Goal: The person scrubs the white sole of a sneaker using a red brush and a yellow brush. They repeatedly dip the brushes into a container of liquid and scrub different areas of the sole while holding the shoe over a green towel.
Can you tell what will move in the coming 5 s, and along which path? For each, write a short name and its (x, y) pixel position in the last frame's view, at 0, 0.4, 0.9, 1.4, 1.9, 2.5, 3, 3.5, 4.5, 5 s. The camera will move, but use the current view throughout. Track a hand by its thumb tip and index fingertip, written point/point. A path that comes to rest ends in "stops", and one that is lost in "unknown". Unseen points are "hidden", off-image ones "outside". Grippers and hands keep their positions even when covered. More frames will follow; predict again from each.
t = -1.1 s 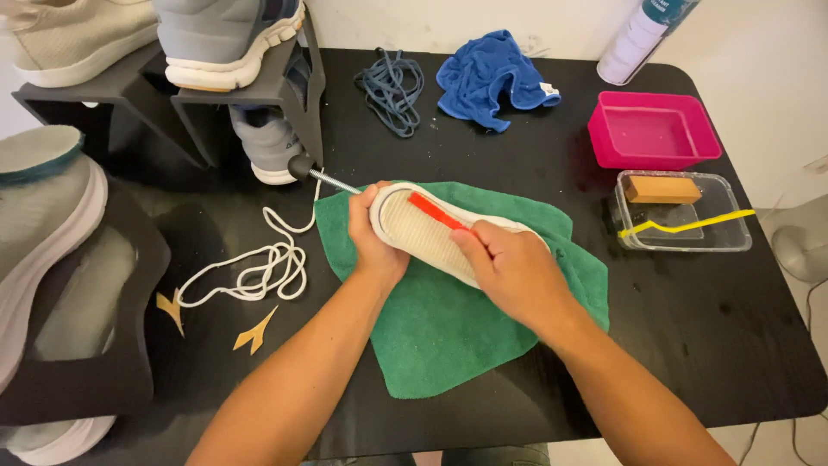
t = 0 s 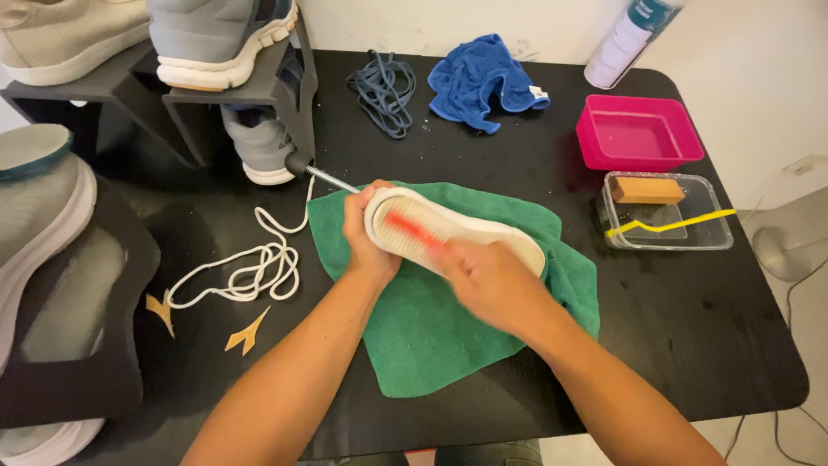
red brush: (428, 239) (437, 218) (428, 222) (440, 220) (431, 232) (440, 223) (434, 235) (436, 234) (459, 245) (456, 218)
right hand: (435, 248)/(464, 285) (441, 228)/(471, 263) (433, 238)/(460, 261) (441, 235)/(469, 264) (443, 239)/(469, 278) (440, 234)/(474, 268) (443, 257)/(481, 278) (446, 257)/(483, 276) (492, 250)/(484, 247) (469, 229)/(470, 241)

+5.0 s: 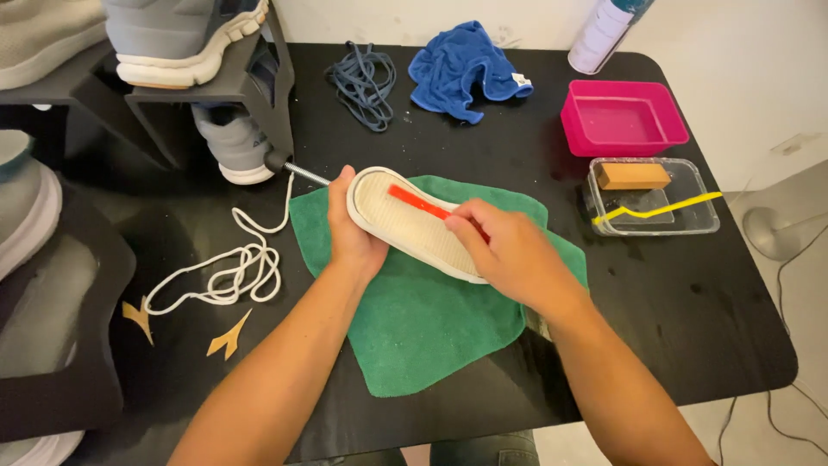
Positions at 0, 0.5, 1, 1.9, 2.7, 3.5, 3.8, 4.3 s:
red brush: (437, 211) (433, 210) (432, 202) (431, 205) (455, 208) (415, 198) (446, 238) (681, 207)
right hand: (450, 221)/(453, 234) (450, 218)/(463, 241) (452, 209)/(466, 235) (442, 211)/(443, 229) (477, 218)/(459, 213) (427, 216)/(421, 215) (462, 243)/(455, 245) (693, 219)/(692, 216)

